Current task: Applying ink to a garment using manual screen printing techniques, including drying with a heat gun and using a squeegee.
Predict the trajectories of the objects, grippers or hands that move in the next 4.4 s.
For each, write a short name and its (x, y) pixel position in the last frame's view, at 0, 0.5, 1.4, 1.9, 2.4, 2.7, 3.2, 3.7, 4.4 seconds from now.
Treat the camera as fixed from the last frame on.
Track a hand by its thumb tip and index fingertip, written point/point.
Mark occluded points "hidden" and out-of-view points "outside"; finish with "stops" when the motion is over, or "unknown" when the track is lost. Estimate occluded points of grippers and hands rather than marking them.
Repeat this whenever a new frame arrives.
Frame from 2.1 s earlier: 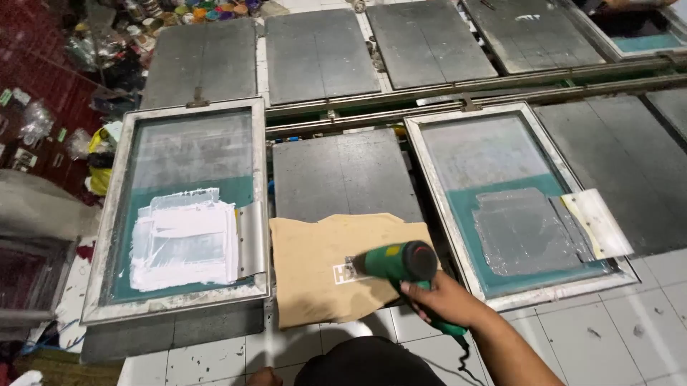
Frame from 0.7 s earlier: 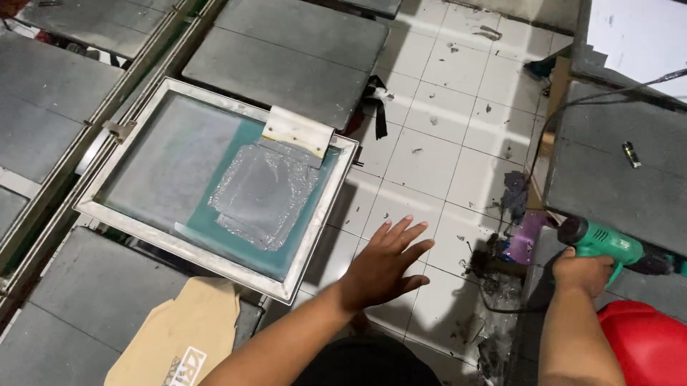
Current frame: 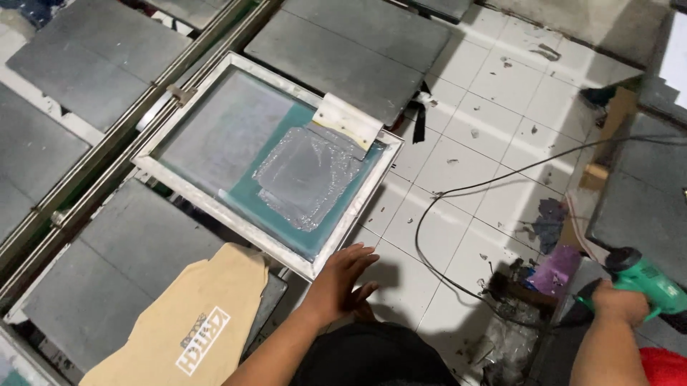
tan fabric piece with printed logo: (188, 325) (188, 325) (192, 339) (217, 324) (224, 325) (220, 326) (217, 328) (206, 339) (193, 349)
left hand: (376, 285)/(376, 258) (384, 279)/(384, 253) (207, 355)/(189, 342) (143, 360)/(129, 345) (148, 349)/(145, 347) (160, 340)/(145, 332) (162, 336)/(152, 328) (167, 331)/(166, 321) (128, 378)/(129, 376)
right hand: (606, 281)/(633, 302) (616, 266)/(629, 293) (289, 233)/(292, 228) (230, 252)/(231, 234) (230, 252)/(237, 246) (213, 260)/(220, 255) (210, 271)/(214, 268) (203, 300)/(206, 295) (211, 277)/(215, 274)

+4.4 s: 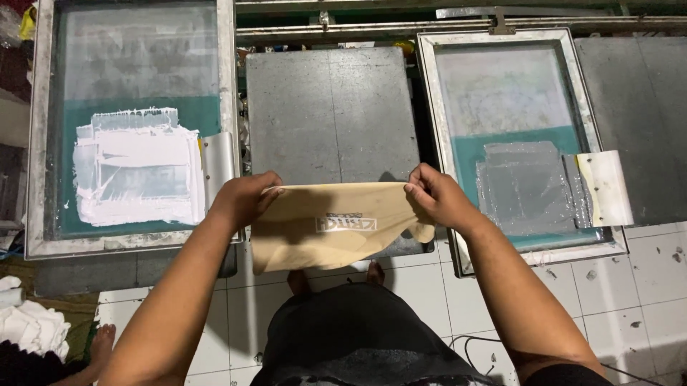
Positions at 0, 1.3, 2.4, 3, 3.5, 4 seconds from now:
tan fabric piece with printed logo: (339, 223) (366, 221) (354, 268) (335, 233) (339, 232) (334, 235)
left hand: (277, 190)/(276, 188) (266, 209)/(268, 209) (252, 237)/(254, 237) (264, 182)/(263, 183) (269, 195)/(267, 188) (263, 200)/(264, 192)
right hand: (406, 192)/(410, 194) (461, 198)/(460, 199) (439, 240)/(449, 237) (438, 214)/(432, 208) (434, 212)/(429, 207) (306, 204)/(300, 186)

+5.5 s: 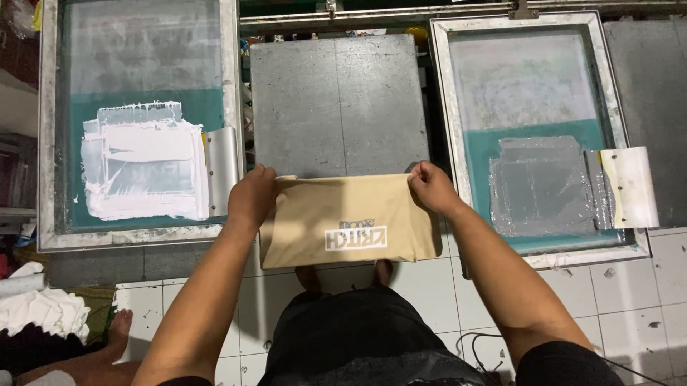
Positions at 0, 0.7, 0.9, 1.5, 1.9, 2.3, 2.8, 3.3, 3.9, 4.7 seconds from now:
tan fabric piece with printed logo: (350, 220) (349, 213) (351, 209) (356, 204) (356, 205) (353, 202) stops
left hand: (273, 187)/(268, 186) (278, 159)/(275, 161) (275, 151)/(273, 154) (285, 138)/(282, 138) (286, 134)/(282, 136) (279, 135)/(272, 139) (280, 141)/(270, 137) (305, 178)/(303, 163) (153, 213)/(136, 202) (56, 212)/(70, 233)
right hand: (409, 177)/(409, 178) (420, 164)/(425, 164) (422, 157)/(426, 157) (424, 149)/(429, 150) (424, 151)/(431, 150) (428, 153)/(429, 149) (426, 155)/(427, 151) (417, 171)/(414, 162) (319, 193)/(313, 183) (256, 227)/(271, 205)

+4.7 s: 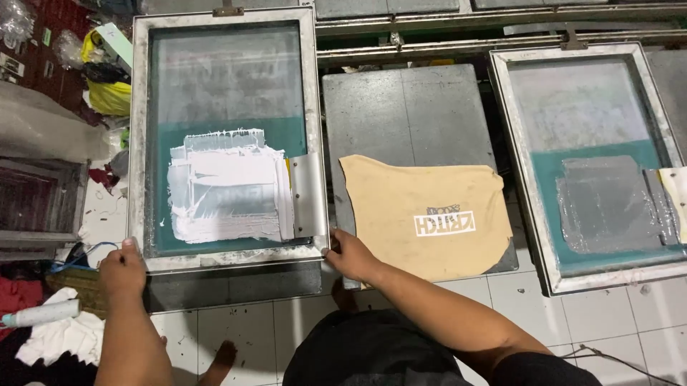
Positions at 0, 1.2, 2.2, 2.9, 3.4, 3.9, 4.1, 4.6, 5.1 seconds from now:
metal-framed printing screen with gray ink: (596, 163) (596, 163) (636, 165) (483, 177) (443, 183) (430, 181) (418, 179) stops
left hand: (127, 237)/(134, 257) (521, 246)/(485, 234) (524, 247)/(514, 256) (381, 258)/(378, 261) (350, 259)/(352, 261) (334, 253)/(331, 255) (324, 254)/(322, 256) (329, 291)/(325, 288) (330, 294)/(336, 303)
right hand: (323, 249)/(331, 227) outside outside (592, 259)/(566, 273) (564, 245)/(543, 264) (546, 243)/(529, 260) (535, 245)/(519, 262) (528, 253)/(514, 261) (518, 253)/(512, 270)

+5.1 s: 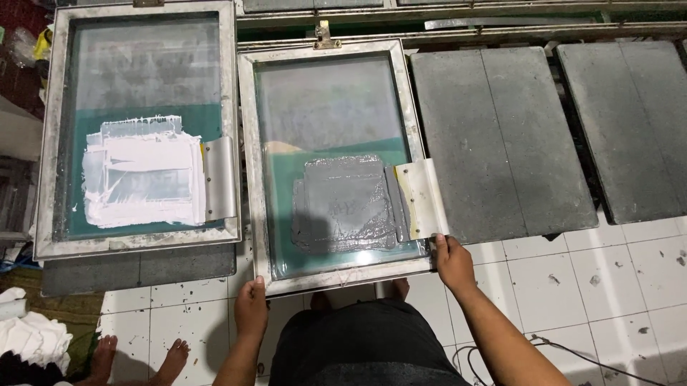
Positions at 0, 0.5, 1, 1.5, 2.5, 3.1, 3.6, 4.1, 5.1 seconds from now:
aluminum squeegee with gray ink: (420, 199) (420, 199) (420, 199) (420, 199) (420, 199) (420, 199) (406, 201) (391, 196) (328, 176)
left hand: (259, 279)/(268, 289) (257, 280)/(267, 291) (248, 285)/(259, 285) (240, 287)/(250, 289) (248, 285)/(258, 287) (249, 291)/(260, 298) (250, 289)/(259, 296) (250, 287)/(260, 294) (329, 186)/(317, 170)
right hand: (440, 236)/(439, 253) (446, 239)/(445, 254) (456, 242)/(451, 254) (444, 250)/(439, 265) (436, 249)/(432, 258) (451, 236)/(448, 251) (434, 204)/(442, 214) (407, 199)/(417, 194) (343, 189)/(351, 176)

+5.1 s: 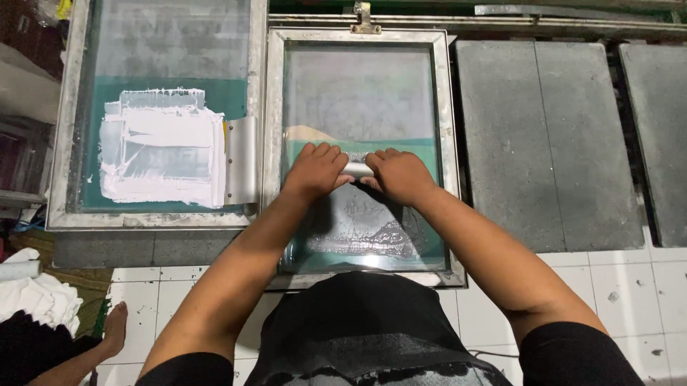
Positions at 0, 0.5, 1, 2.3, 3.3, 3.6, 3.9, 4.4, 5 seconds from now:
aluminum squeegee with gray ink: (359, 168) (356, 218) (364, 233) (363, 229) (363, 230) (369, 196) (364, 188) (378, 199) (385, 207)
left hand: (352, 177)/(341, 159) (356, 232)/(342, 219) (358, 249)/(348, 236) (362, 241)/(352, 227) (364, 244)/(354, 226) (361, 210)/(357, 196) (358, 204)/(353, 187) (372, 209)/(369, 193) (380, 218)/(381, 197)
right hand: (367, 182)/(377, 169) (365, 227)/(370, 218) (372, 248)/(377, 234) (368, 237)/(376, 229) (371, 237)/(381, 232) (373, 206)/(382, 193) (368, 199)/(376, 186) (384, 208)/(391, 197) (394, 220)/(402, 213)

